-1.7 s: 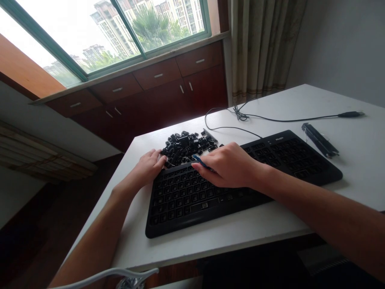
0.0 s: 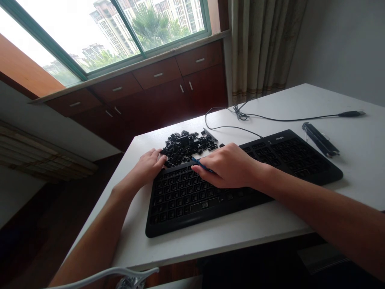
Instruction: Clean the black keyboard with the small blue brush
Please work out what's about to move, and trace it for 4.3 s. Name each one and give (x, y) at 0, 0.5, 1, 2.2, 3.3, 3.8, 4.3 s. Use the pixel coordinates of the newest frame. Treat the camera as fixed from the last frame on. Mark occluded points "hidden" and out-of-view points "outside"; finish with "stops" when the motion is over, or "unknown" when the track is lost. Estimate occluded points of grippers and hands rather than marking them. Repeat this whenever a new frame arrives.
small blue brush: (201, 165) (201, 166) (201, 166) (201, 166) (201, 167) (202, 168) (204, 155)

